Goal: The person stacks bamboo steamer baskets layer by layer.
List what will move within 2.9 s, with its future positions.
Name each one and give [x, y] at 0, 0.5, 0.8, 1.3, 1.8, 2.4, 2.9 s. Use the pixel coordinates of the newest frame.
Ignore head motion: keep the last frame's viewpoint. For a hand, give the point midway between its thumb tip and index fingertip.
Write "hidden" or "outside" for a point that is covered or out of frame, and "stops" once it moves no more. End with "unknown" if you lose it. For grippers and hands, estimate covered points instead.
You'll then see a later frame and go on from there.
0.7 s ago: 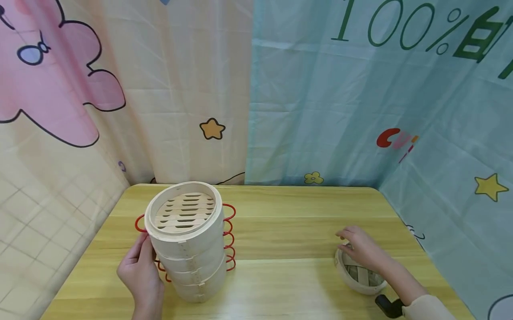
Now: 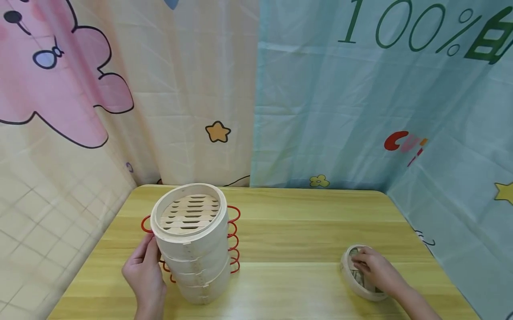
round woven bamboo steamer lid: [366, 272] [367, 272] [368, 273] [366, 271] [335, 203] [264, 180] [202, 190]
right hand: [352, 267] [359, 267] [365, 270] [365, 265] [333, 199] [257, 171] [202, 178]

